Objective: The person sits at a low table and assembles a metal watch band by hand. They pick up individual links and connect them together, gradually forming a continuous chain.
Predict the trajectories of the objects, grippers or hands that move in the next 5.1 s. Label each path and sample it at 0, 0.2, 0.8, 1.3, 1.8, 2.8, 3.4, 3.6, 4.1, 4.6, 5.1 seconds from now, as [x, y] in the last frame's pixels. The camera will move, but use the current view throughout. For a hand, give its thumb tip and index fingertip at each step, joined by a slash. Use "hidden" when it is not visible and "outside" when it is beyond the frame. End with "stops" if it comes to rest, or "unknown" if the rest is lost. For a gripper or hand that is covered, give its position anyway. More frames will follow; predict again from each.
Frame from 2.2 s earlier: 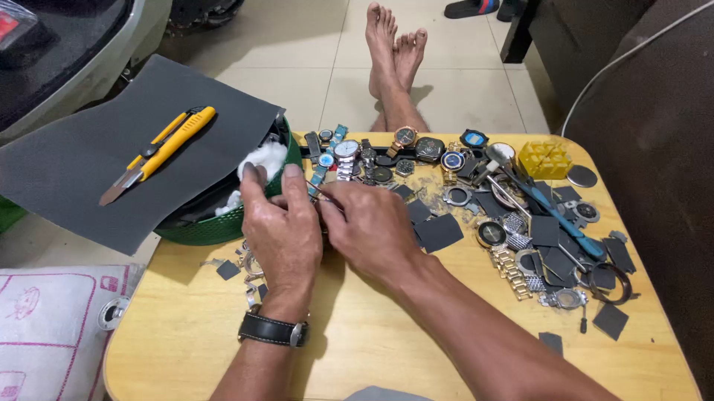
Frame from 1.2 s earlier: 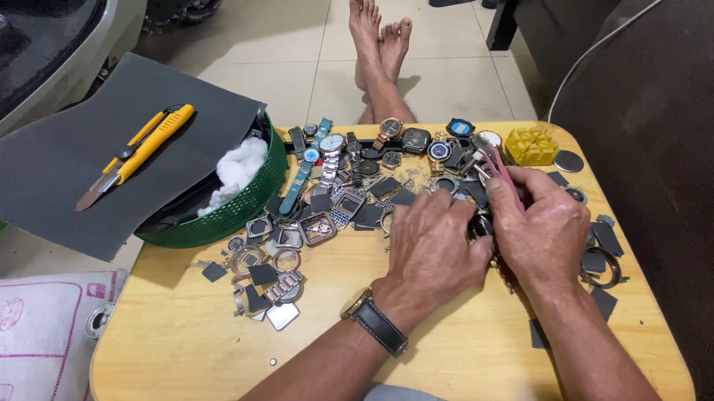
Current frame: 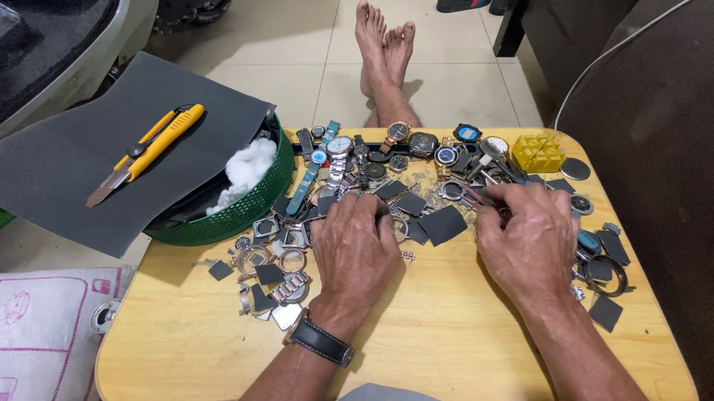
pink tweezers: [477, 200] [483, 204] [505, 216] stops
square watch case with silver link band: hidden hidden hidden [362, 203] [355, 201] [373, 211] [363, 224] [365, 220] [369, 212] [355, 222] [343, 220]
dark sandpaper square: [443, 225] [432, 228] hidden hidden hidden hidden hidden hidden hidden [412, 249] [412, 249]
round metal bezel ring: [396, 228] [396, 228] [388, 229] [401, 259] [399, 261] hidden hidden hidden hidden [443, 227] [443, 227]
left hand: [386, 222]/[385, 219] [382, 220]/[381, 217] [362, 218]/[363, 209] [359, 218]/[353, 204] [363, 221]/[351, 215] [357, 204]/[365, 199] [383, 222]/[376, 200] [365, 217]/[356, 189] [367, 216]/[379, 219] [363, 216]/[373, 231] [328, 205]/[344, 211]
right hand: [490, 213]/[487, 197] [444, 218]/[450, 208] [386, 244]/[393, 218] [411, 240]/[413, 228] [406, 253]/[409, 248] [369, 236]/[375, 210] [385, 226]/[393, 211] [388, 229]/[392, 201] [386, 220]/[387, 208] [418, 193]/[415, 191] [374, 234]/[374, 209]

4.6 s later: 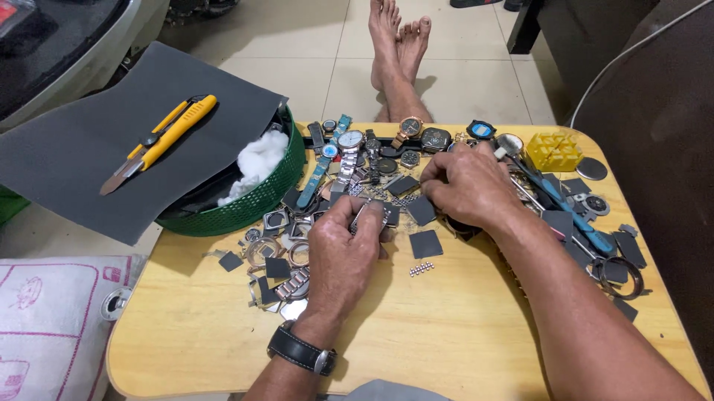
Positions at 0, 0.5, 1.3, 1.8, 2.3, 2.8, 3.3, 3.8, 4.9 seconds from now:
dark sandpaper square: [425, 244] [425, 244] [425, 244] [425, 244] [425, 244] [458, 256] [460, 263] hidden hidden
small dark sandpaper piece: [421, 211] [421, 211] [421, 211] [421, 211] [421, 211] [421, 211] [421, 211] [405, 234] [435, 239]
dark sandpaper square: hidden hidden [436, 183] [467, 188] [461, 191] stops
left hand: [376, 208]/[386, 224] [341, 196]/[356, 203] [345, 195]/[360, 204] [353, 197]/[366, 206] [356, 199]/[364, 209] [355, 197]/[363, 209] [355, 196]/[363, 210] [355, 199]/[363, 209] [349, 197]/[362, 207]
right hand: [430, 186]/[428, 184] [385, 227]/[386, 202] [459, 171]/[459, 184] [495, 172]/[497, 197] [462, 203]/[458, 207] [474, 237]/[474, 222] [468, 242]/[479, 245] [412, 266]/[413, 255] [443, 241]/[448, 231]

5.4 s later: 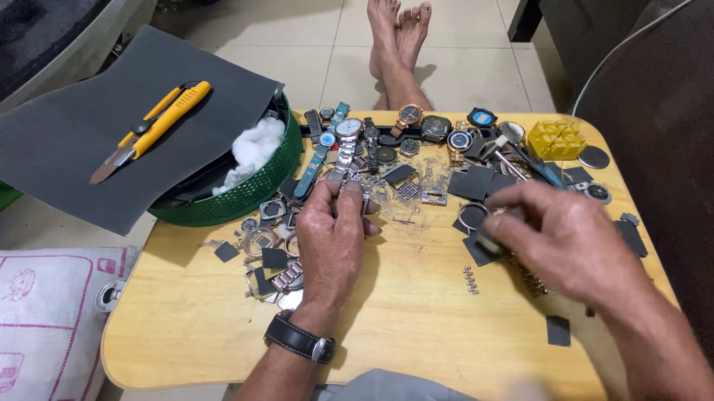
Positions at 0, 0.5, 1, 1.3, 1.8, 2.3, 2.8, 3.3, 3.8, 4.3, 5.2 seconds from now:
narrow strip of metal links: [471, 280] [471, 280] [471, 280] [471, 280] [471, 280] [471, 280] [471, 280] [471, 280] [471, 280] [431, 254] [434, 354]
dark sandpaper square: [481, 250] [481, 250] [481, 250] [481, 250] [481, 250] [487, 258] [492, 266] [503, 268] stops
small dark sandpaper piece: [450, 227] [467, 221] [467, 221] [467, 221] [467, 221] [467, 221] [467, 221] [467, 221] [467, 221] [443, 224] hidden
dark sandpaper square: [471, 183] [471, 183] [471, 183] [471, 183] [471, 183] [471, 183] [471, 183] [454, 182] [506, 185] stops
round metal bezel ring: [473, 216] [473, 216] hidden hidden hidden hidden [478, 235] [481, 241] stops
right hand: [494, 226]/[492, 219] [458, 281]/[463, 285] [505, 216]/[504, 207] [464, 246]/[464, 242] [491, 188]/[496, 170] [462, 247]/[459, 235] [491, 238]/[504, 247] [473, 176]/[480, 173] [531, 189]/[534, 201] [449, 232]/[458, 217] [441, 237]/[443, 225]

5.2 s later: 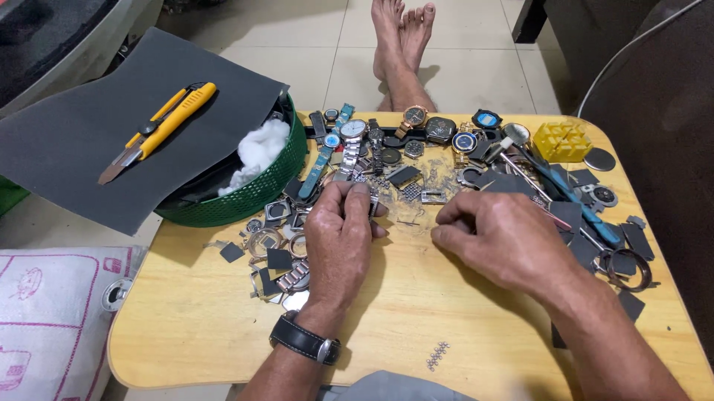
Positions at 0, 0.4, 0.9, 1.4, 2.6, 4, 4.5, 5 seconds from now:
square watch case with silver link band: [374, 200] [373, 200] [378, 204] [378, 203] [382, 201] stops
yellow-backed sandpaper piece: [404, 176] [404, 176] [400, 178] [450, 181] hidden hidden hidden hidden
left hand: [365, 190]/[374, 199] [355, 187]/[374, 196] [364, 196]/[379, 206] [362, 194]/[379, 204] [368, 197]/[384, 206] [373, 202]/[392, 210] [368, 197]/[386, 203] [368, 197]/[384, 207]
right hand: [445, 239]/[446, 227] [425, 226]/[425, 225] [417, 185]/[412, 172] [464, 160]/[466, 147] [415, 199]/[422, 191] [430, 190]/[424, 164] [422, 202]/[414, 189] [421, 210]/[422, 204]

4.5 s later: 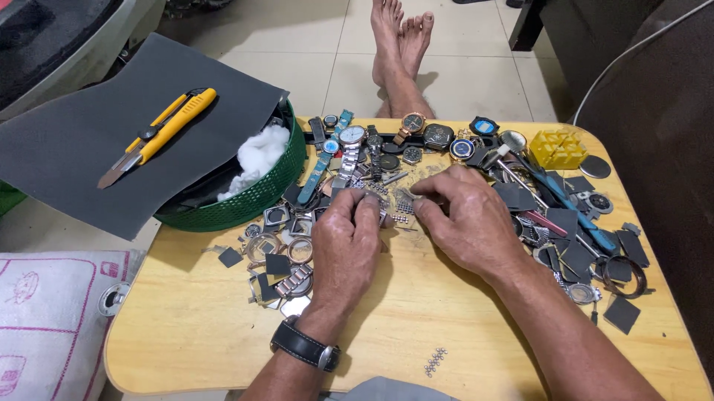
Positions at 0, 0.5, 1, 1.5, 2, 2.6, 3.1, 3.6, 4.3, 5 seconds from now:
square watch case with silver link band: [383, 209] [384, 210] [383, 210] [384, 211] [386, 211] [391, 215] stops
silver watch band segment: [405, 204] [405, 200] [404, 200] [406, 199] [409, 198] [418, 193] [410, 192] [408, 191] [413, 189] [427, 184]
left hand: [368, 202]/[386, 208] [368, 201]/[384, 211] [365, 201]/[383, 209] [370, 203]/[384, 212] [369, 204]/[389, 210] [378, 210]/[396, 219] [375, 208]/[397, 205] [375, 213]/[378, 182] [371, 211]/[371, 185] [387, 210]/[390, 201]
right hand: [422, 206]/[414, 193] [421, 214]/[422, 209] [422, 211]/[419, 205] [422, 206]/[419, 197] [422, 198]/[418, 185] [429, 186]/[419, 185] [417, 196]/[411, 181] [415, 200]/[409, 176] [417, 193]/[410, 176] [433, 177]/[429, 172]

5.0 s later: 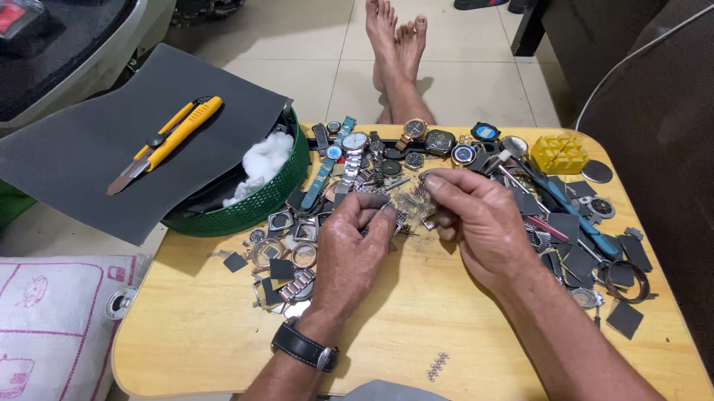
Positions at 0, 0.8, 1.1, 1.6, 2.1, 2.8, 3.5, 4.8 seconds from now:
silver watch band segment: [425, 187] [422, 199] [412, 192] [402, 201] [405, 200] [407, 197] [408, 198] [398, 204]
left hand: [386, 214]/[389, 204] [387, 217]/[391, 207] [382, 213]/[384, 193] [388, 212]/[384, 197] [412, 222]/[403, 196] [380, 207]/[398, 209] [396, 213]/[398, 187] [386, 212]/[371, 191]
right hand: [432, 181]/[428, 176] [427, 193]/[418, 175] [416, 202]/[416, 180] [405, 209]/[406, 190] [417, 194]/[418, 186] [417, 193]/[413, 185] [415, 195]/[413, 188] [402, 208]/[404, 194]

